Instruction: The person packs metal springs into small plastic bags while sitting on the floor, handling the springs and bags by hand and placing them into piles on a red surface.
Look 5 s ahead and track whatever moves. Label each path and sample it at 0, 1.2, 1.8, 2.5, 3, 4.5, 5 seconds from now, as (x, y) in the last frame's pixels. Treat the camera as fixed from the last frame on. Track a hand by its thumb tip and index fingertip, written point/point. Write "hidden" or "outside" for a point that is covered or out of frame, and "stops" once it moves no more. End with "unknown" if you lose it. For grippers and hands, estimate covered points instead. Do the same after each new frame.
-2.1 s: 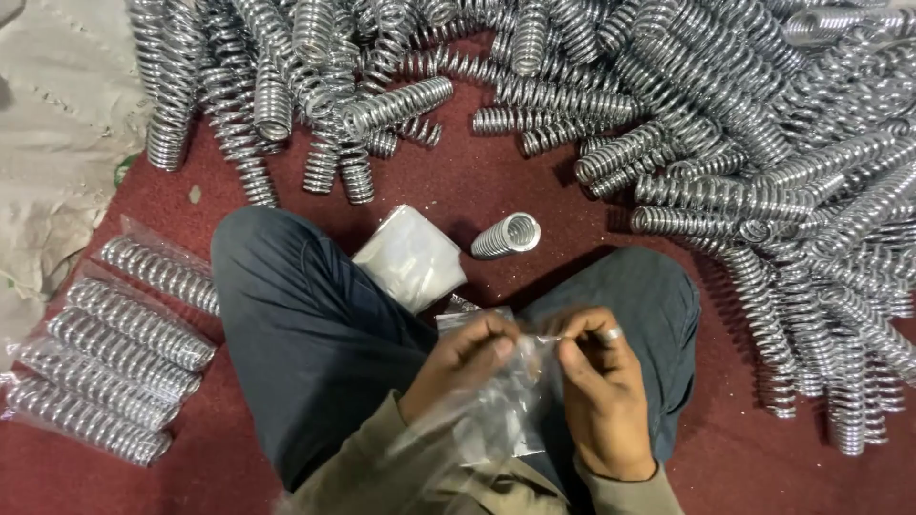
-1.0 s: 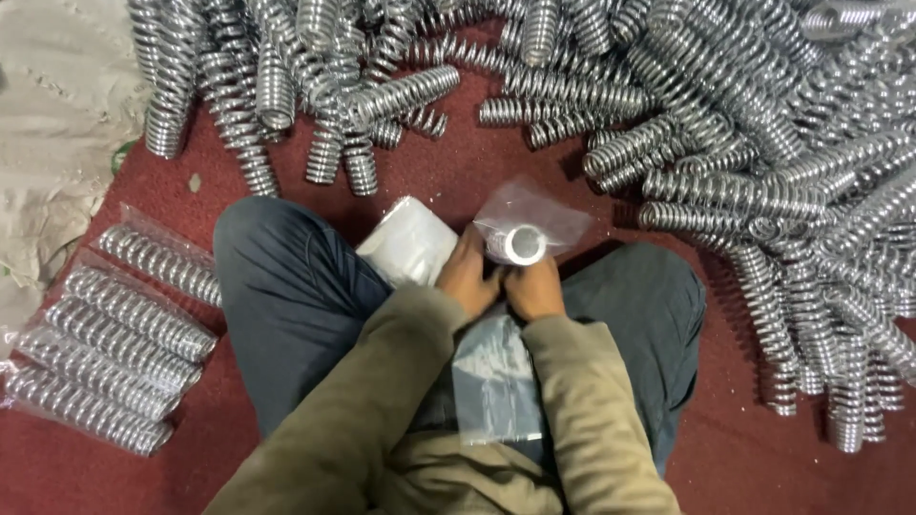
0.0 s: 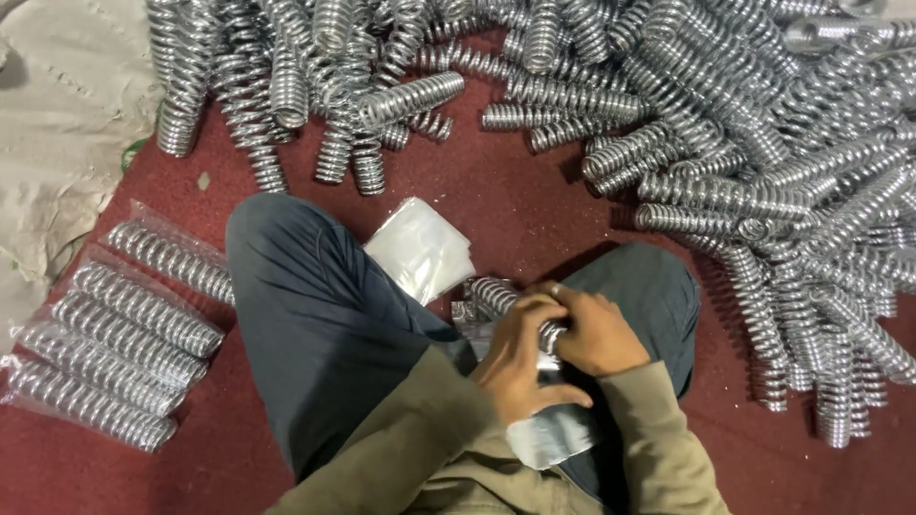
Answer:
chrome coil spring: (515, 310) (162, 279) stops
clear plastic bag: (512, 308) (162, 279) stops
chrome coil spring: hidden (402, 100) (536, 227) (548, 228) (548, 228) (520, 310) (234, 252)
clear plastic bag: hidden hidden (455, 187) (537, 381) (545, 288) (518, 311) (228, 245)
left hand: (591, 400)/(560, 310) (375, 246)/(353, 217) (410, 216)/(402, 212) (549, 310)/(550, 309) (541, 200)/(542, 212) (561, 343)/(577, 306) (292, 271)/(192, 235)
right hand: (572, 339)/(530, 293) (393, 124)/(374, 88) (529, 243)/(570, 192) (581, 304)/(580, 319) (577, 204)/(573, 209) (535, 324)/(552, 284) (468, 324)/(450, 296)

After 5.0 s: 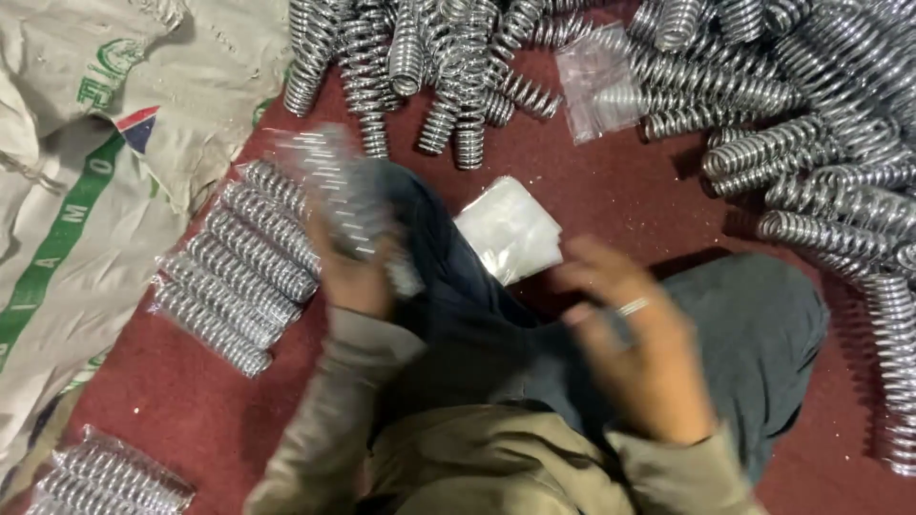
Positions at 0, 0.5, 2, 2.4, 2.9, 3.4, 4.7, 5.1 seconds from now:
chrome coil spring: (348, 207) (301, 181) (304, 172) stops
clear plastic bag: (343, 200) (301, 181) (304, 172) stops
clear plastic bag: (598, 83) (598, 83) (638, 143) (635, 381) (576, 357) (610, 251) (591, 296) (456, 252)
chrome coil spring: hidden hidden (637, 228) (637, 228) (637, 228) (616, 229) (595, 300) (458, 257)
left hand: (395, 232)/(314, 187) (338, 199)/(277, 183) (667, 115)/(624, 119) (621, 332)/(614, 341) (612, 257)/(612, 284) (578, 222)/(574, 223) (649, 350)/(656, 324) (457, 269)/(419, 221)
right hand: (571, 308)/(557, 277) (830, 216)/(882, 184) (674, 235)/(761, 156) (700, 302)/(695, 305) (647, 299)/(643, 303) (627, 233)/(632, 239) (654, 336)/(631, 283) (488, 352)/(476, 292)

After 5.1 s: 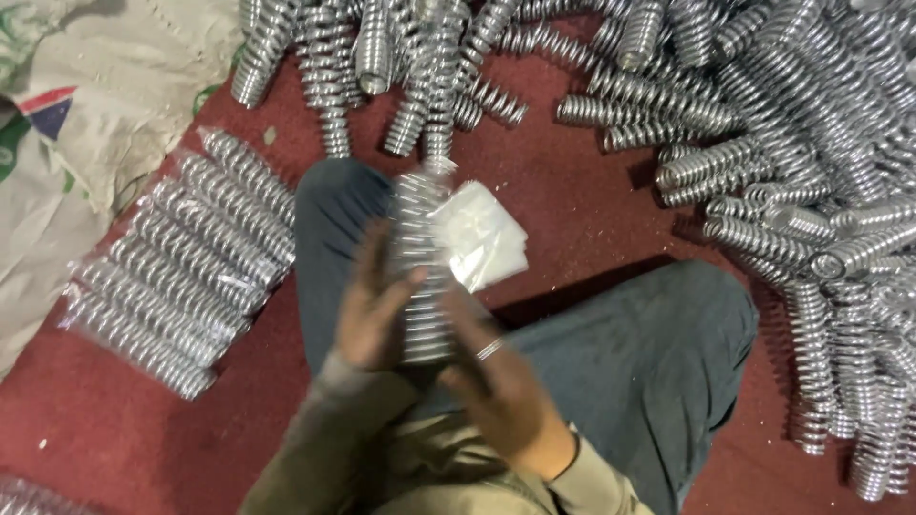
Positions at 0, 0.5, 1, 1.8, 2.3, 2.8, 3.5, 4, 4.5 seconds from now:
clear plastic bag: (424, 265) (185, 239) (170, 258) hidden hidden hidden hidden hidden hidden
chrome coil spring: (424, 269) (185, 240) (170, 258) hidden hidden hidden hidden hidden hidden
bunch of bagged springs: (189, 265) (189, 265) (170, 268) (150, 300) (39, 485) hidden hidden hidden hidden
chrome coil spring: hidden hidden hidden hidden hidden hidden (599, 248) (605, 310) (681, 310)
chrome coil spring: hidden hidden hidden hidden hidden hidden (567, 246) (535, 286) (527, 304)
left hand: (424, 281)/(383, 231) (224, 248)/(139, 237) (208, 271)/(126, 260) (259, 249)/(248, 231) (108, 470)/(113, 454) (62, 507)/(69, 468) (590, 217)/(600, 235) (550, 298)/(550, 282) (539, 304)/(531, 288)
right hand: (465, 369)/(451, 307) (554, 255)/(546, 230) (502, 323)/(494, 295) (530, 326)/(530, 303) (536, 318)/(532, 292) (450, 150)/(463, 135) (582, 254)/(585, 254) (613, 318)/(594, 309) (623, 300)/(669, 280)

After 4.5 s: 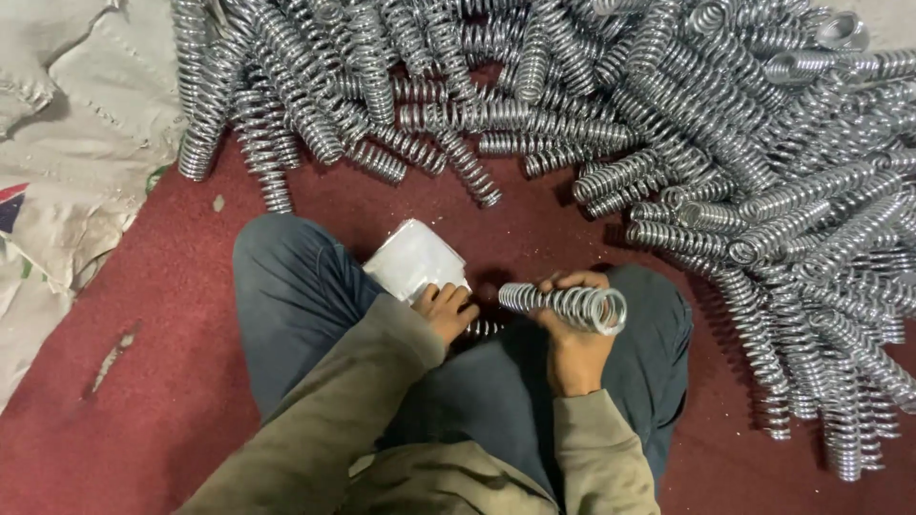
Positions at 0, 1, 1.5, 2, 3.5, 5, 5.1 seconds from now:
chrome coil spring: (563, 303) (508, 279) (550, 295) (550, 295) (504, 286) (271, 334) (273, 336)
clear plastic bag: hidden hidden (504, 360) (548, 407) (504, 264) (279, 326) (281, 329)
left hand: (483, 325)/(474, 310) (375, 229)/(371, 220) (488, 320)/(504, 299) (545, 321)/(546, 356) (493, 312)/(487, 283) (300, 341)/(247, 311) (304, 342)/(252, 313)
right hand: (529, 304)/(564, 279) (476, 287)/(489, 264) (560, 313)/(543, 324) (598, 365)/(593, 373) (493, 335)/(503, 299) (299, 425)/(294, 410) (307, 409)/(309, 397)

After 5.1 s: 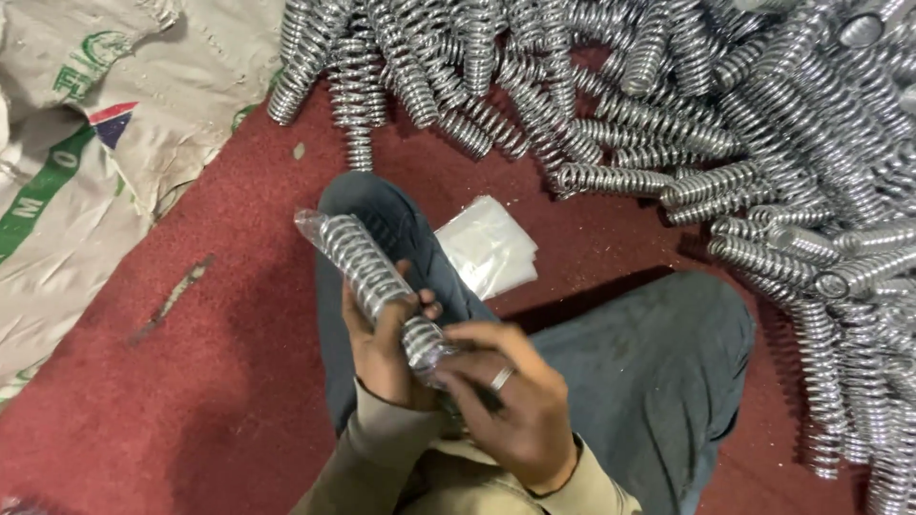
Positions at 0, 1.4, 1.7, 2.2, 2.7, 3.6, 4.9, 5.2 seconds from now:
chrome coil spring: (381, 290) (199, 296) stops
clear plastic bag: (372, 283) (199, 296) stops
chrome coil spring: (613, 180) (601, 229) (572, 261) (609, 270) (609, 270) (573, 286) (396, 274) (156, 300)
clear plastic bag: hidden hidden hidden (605, 313) (572, 404) (563, 280) (388, 268) (153, 297)
left hand: (411, 301)/(355, 264) (339, 251)/(293, 248) (456, 205)/(452, 207) (605, 302)/(608, 279) (560, 339)/(572, 364) (560, 280)/(562, 247) (440, 316)/(356, 265) (198, 323)/(113, 297)
right hand: (438, 370)/(441, 359) (606, 239)/(641, 202) (562, 269)/(596, 229) (653, 284)/(655, 276) (622, 341)/(622, 359) (559, 287)/(563, 265) (483, 375)/(476, 320) (537, 250)/(533, 232)

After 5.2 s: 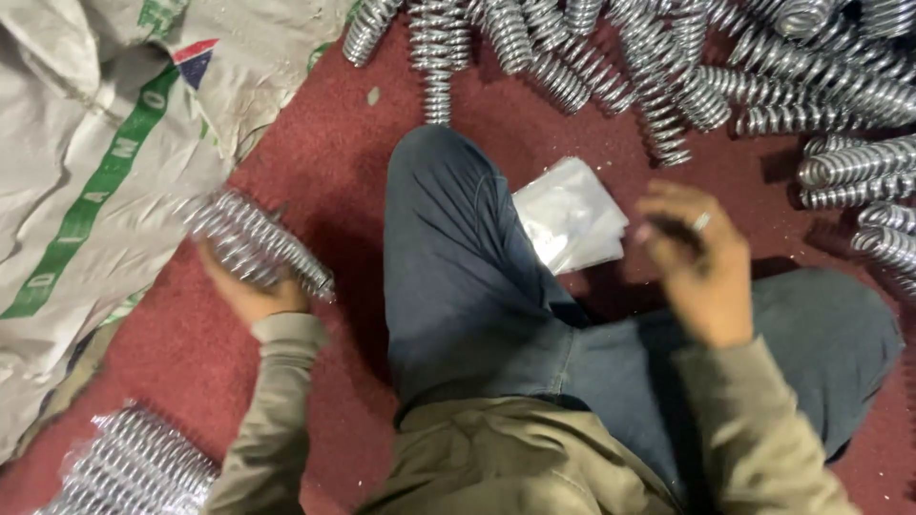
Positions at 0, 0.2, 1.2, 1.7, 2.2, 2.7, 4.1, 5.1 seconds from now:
chrome coil spring: (240, 246) (238, 245) (260, 259) stops
clear plastic bag: (238, 243) (238, 245) (260, 259) stops
chrome coil spring: hidden hidden (709, 239) (717, 237) (717, 237) (680, 229) (616, 261) (236, 258)
clear plastic bag: hidden hidden hidden (724, 305) (654, 360) (681, 242) (614, 255) (235, 258)
left hand: (277, 271)/(202, 241) (279, 241)/(223, 249) (526, 162)/(528, 161) (707, 253)/(733, 239) (706, 263)/(703, 291) (627, 227)/(638, 200) (593, 298)/(580, 259) (253, 269)/(208, 278)
right hand: (642, 230)/(642, 209) (696, 106)/(718, 71) (660, 242)/(703, 204) (816, 267)/(808, 266) (739, 305)/(736, 311) (685, 228)/(699, 221) (652, 342)/(665, 306) (668, 121)/(674, 137)

